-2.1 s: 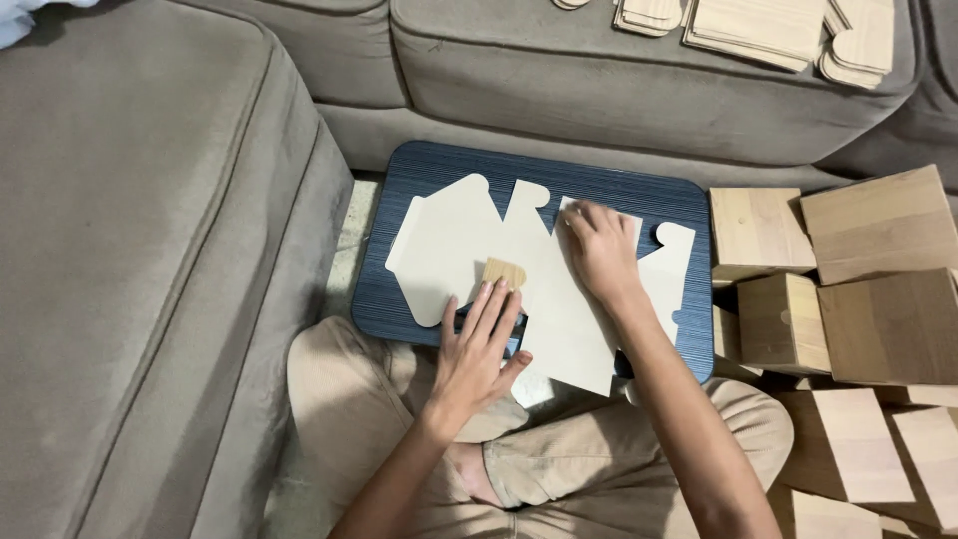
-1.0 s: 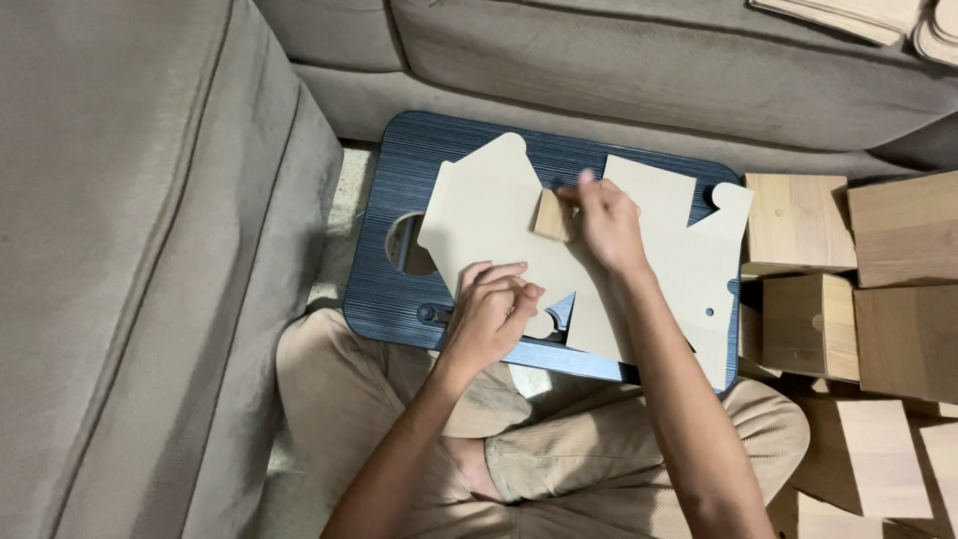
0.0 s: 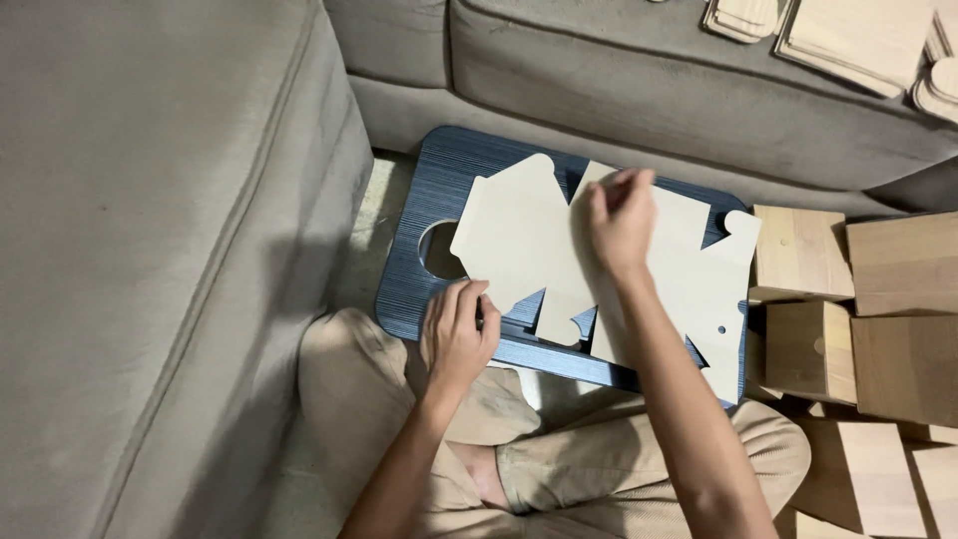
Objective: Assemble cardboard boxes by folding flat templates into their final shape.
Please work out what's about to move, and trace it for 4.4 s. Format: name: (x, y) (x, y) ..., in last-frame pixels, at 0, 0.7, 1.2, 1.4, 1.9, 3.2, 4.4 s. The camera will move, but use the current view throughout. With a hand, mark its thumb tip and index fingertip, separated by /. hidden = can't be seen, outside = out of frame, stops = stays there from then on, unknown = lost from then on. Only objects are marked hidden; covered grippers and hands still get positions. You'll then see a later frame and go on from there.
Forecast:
wood-patterned cardboard box template: (602, 262) (604, 262) (609, 267) (609, 264) (613, 265) (579, 304) (575, 294)
left hand: (484, 296)/(489, 283) (496, 293)/(487, 285) (512, 300)/(502, 273) (535, 287)/(523, 242) (545, 289)/(534, 245) (551, 391)/(569, 379) (617, 332)/(630, 321)
right hand: (588, 188)/(612, 181) (516, 209)/(504, 194) (545, 213)/(518, 181) (554, 198)/(546, 168) (560, 194)/(552, 185) (687, 437)/(678, 422) (664, 353)/(661, 343)

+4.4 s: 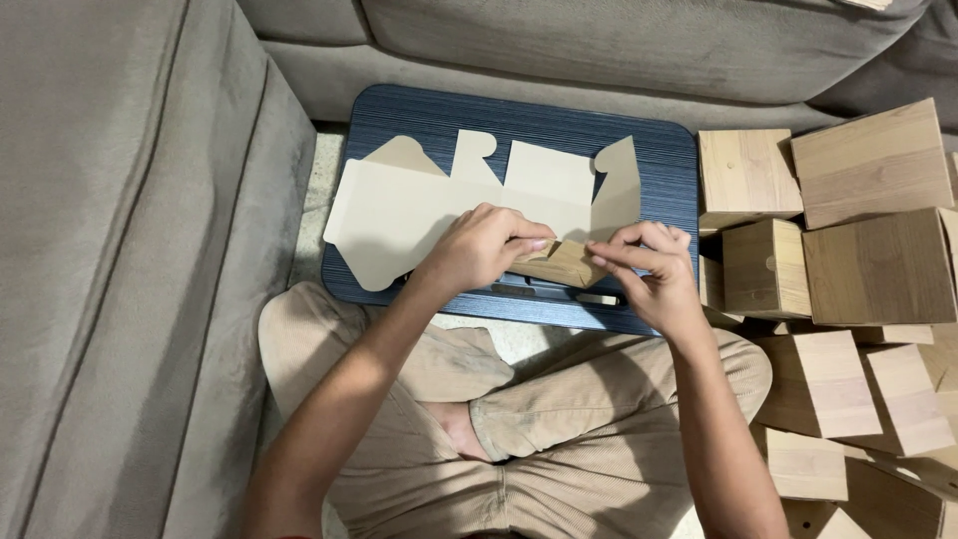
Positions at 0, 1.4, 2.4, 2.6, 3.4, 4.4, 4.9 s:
wood-patterned cardboard box template: (501, 214) (492, 335) (525, 329) (522, 337) (529, 239) (566, 278) (568, 257)
left hand: (543, 245)/(558, 234) (522, 383)/(512, 359) (532, 378)/(540, 350) (537, 380)/(514, 326) (528, 320)/(538, 299) (505, 316)/(519, 301) (516, 320)/(531, 302)
right hand: (593, 261)/(587, 250) (652, 370)/(577, 340) (625, 393)/(613, 409) (615, 390)/(607, 421) (567, 373)/(566, 378) (605, 297)/(615, 284) (569, 314)/(556, 306)

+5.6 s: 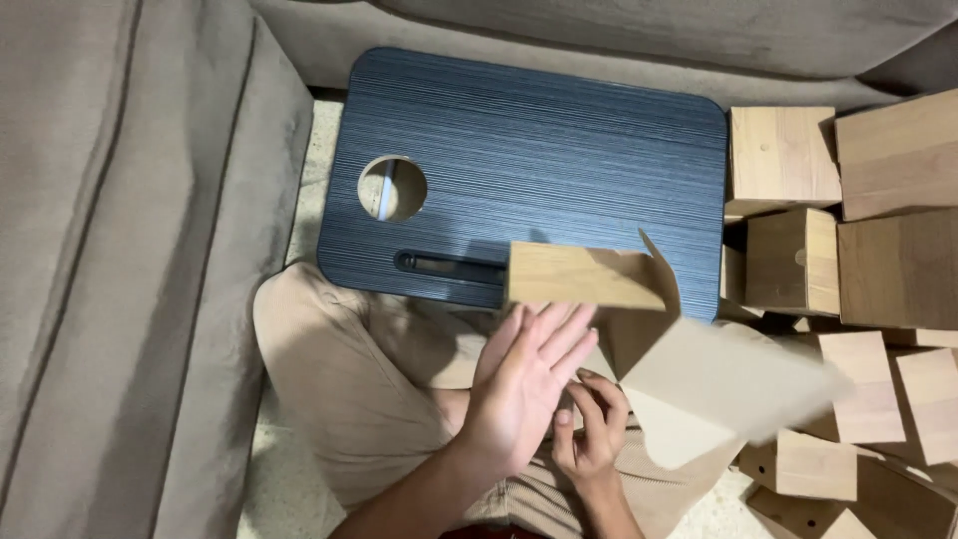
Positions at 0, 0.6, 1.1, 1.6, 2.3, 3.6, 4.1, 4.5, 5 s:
wood-patterned cardboard box template: (629, 322) (614, 340) (589, 327) (584, 317) (621, 224) (564, 225) (560, 219) (562, 213) (554, 208)
left hand: (525, 324)/(544, 307) (573, 381)/(561, 395) (551, 396)/(559, 348) (577, 401)/(584, 352) (555, 314)/(569, 313) (508, 222)/(516, 155) (508, 228)/(514, 184) (504, 240)/(515, 199) (510, 259)/(528, 243)
right hand: (569, 412)/(572, 383) (650, 478)/(614, 387) (655, 412)/(652, 432) (626, 391)/(618, 417) (481, 457)/(482, 461) (649, 209)/(650, 162) (643, 220)/(644, 185) (637, 230)/(632, 191) (608, 251)/(602, 227)

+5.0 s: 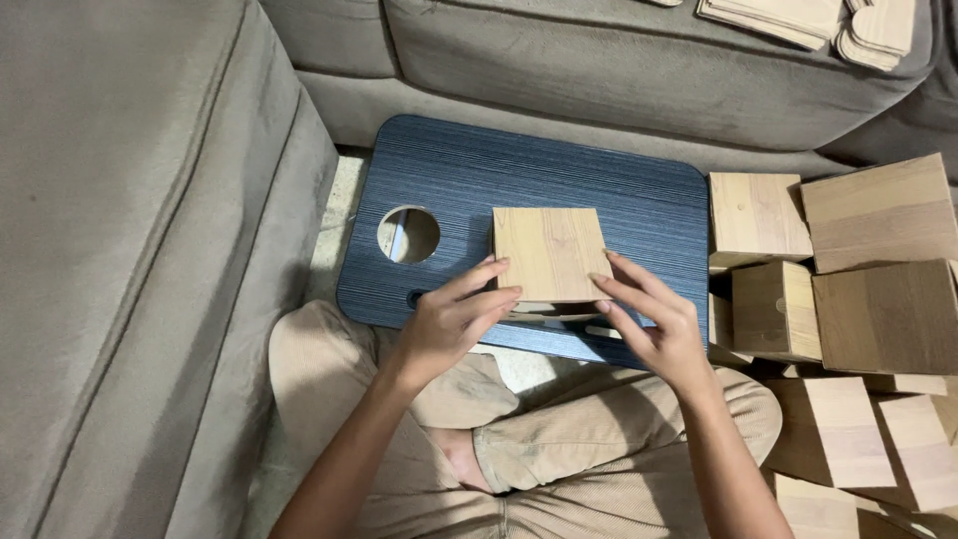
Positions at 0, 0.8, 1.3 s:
wood-patterned cardboard box template: (549, 262) (545, 277) outside
left hand: (509, 307)/(526, 293) (507, 334)/(514, 298) (476, 344)/(472, 298)
right hand: (598, 302)/(592, 280) (567, 333)/(579, 300) (947, 534)/outside

